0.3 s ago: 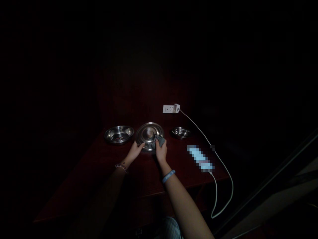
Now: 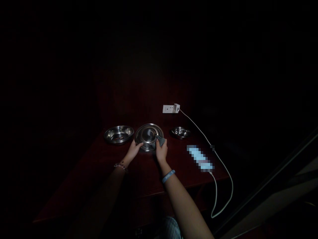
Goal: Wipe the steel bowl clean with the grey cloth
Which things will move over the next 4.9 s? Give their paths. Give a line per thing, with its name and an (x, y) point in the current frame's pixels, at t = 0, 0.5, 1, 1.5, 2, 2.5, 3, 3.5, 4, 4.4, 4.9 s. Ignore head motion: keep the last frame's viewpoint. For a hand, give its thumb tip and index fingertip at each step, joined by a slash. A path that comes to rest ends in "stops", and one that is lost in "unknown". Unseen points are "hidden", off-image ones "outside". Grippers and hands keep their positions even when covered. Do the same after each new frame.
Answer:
steel bowl: (150, 137) (149, 141) (150, 139) (155, 137) (152, 138) (150, 134) (148, 133) (143, 134) (147, 137) (149, 141) (148, 140)
grey cloth: (160, 141) (162, 141) (163, 140) (166, 140) (164, 140) (163, 138) (156, 137) (148, 138) (145, 137) (151, 135) (158, 136)
left hand: (143, 142)/(142, 134) (142, 143)/(142, 141) (143, 139)/(139, 132) (151, 154)/(150, 141) (145, 149)/(151, 149) (149, 144)/(152, 144) (145, 136)/(146, 137) (140, 133)/(143, 132) (145, 138)/(146, 138) (147, 138)/(148, 141) (142, 137)/(143, 137)
right hand: (157, 139)/(159, 140) (159, 140)/(161, 139) (159, 139)/(161, 139) (163, 139)/(165, 140) (161, 138)/(163, 139) (166, 136)/(163, 133) (156, 137)/(157, 135) (144, 145)/(149, 131) (146, 145)/(142, 134) (152, 142)/(150, 132) (160, 138)/(160, 130)

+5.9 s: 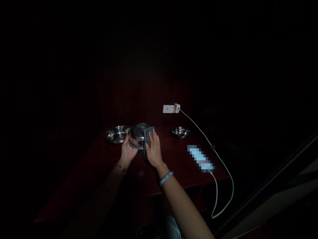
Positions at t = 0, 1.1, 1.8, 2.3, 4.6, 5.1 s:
steel bowl: (140, 136) (144, 138) (145, 138) (146, 139) (146, 140) (142, 140)
grey cloth: (148, 137) (147, 138) (146, 138) (147, 138) (158, 144) (156, 145)
left hand: (129, 134)/(134, 130) (135, 134)/(138, 132) (136, 136)/(139, 132) (138, 136)/(140, 132) (134, 134)/(135, 132) (129, 134)/(131, 133)
right hand: (146, 144)/(148, 132) (149, 143)/(146, 133) (144, 146)/(142, 134) (145, 144)/(146, 132) (162, 136)/(154, 137) (159, 138)/(154, 141)

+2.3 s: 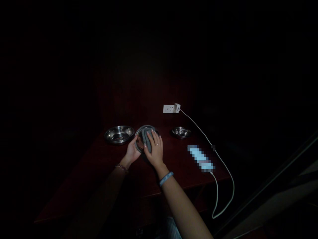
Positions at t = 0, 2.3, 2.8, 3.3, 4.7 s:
steel bowl: (146, 139) (146, 140) (142, 140) (140, 140) (139, 138)
grey cloth: (147, 138) (158, 144) (156, 146) hidden (151, 142)
left hand: (138, 136)/(140, 132) (134, 134)/(135, 133) (129, 134)/(131, 133) (127, 134)/(130, 132) (127, 133)/(131, 131)
right hand: (145, 144)/(146, 132) (162, 136)/(154, 137) (159, 139)/(154, 141) unknown

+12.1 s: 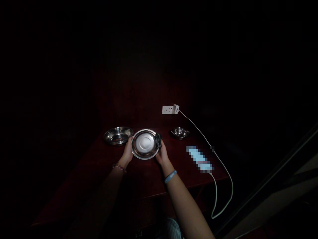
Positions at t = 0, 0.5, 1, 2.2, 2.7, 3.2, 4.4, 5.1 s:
steel bowl: (146, 144) (145, 145) (145, 145) (145, 145) (145, 145) (146, 145) (147, 141) (151, 136)

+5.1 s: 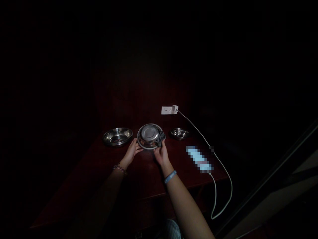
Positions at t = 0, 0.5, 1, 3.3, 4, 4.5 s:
steel bowl: (150, 136) (146, 137) (145, 143) (147, 142) (147, 138) (146, 138)
left hand: (138, 137)/(140, 139) (134, 137)/(136, 136) (133, 135)/(135, 137) (135, 136)/(138, 135) (137, 136)/(137, 134) (140, 137)/(137, 132)

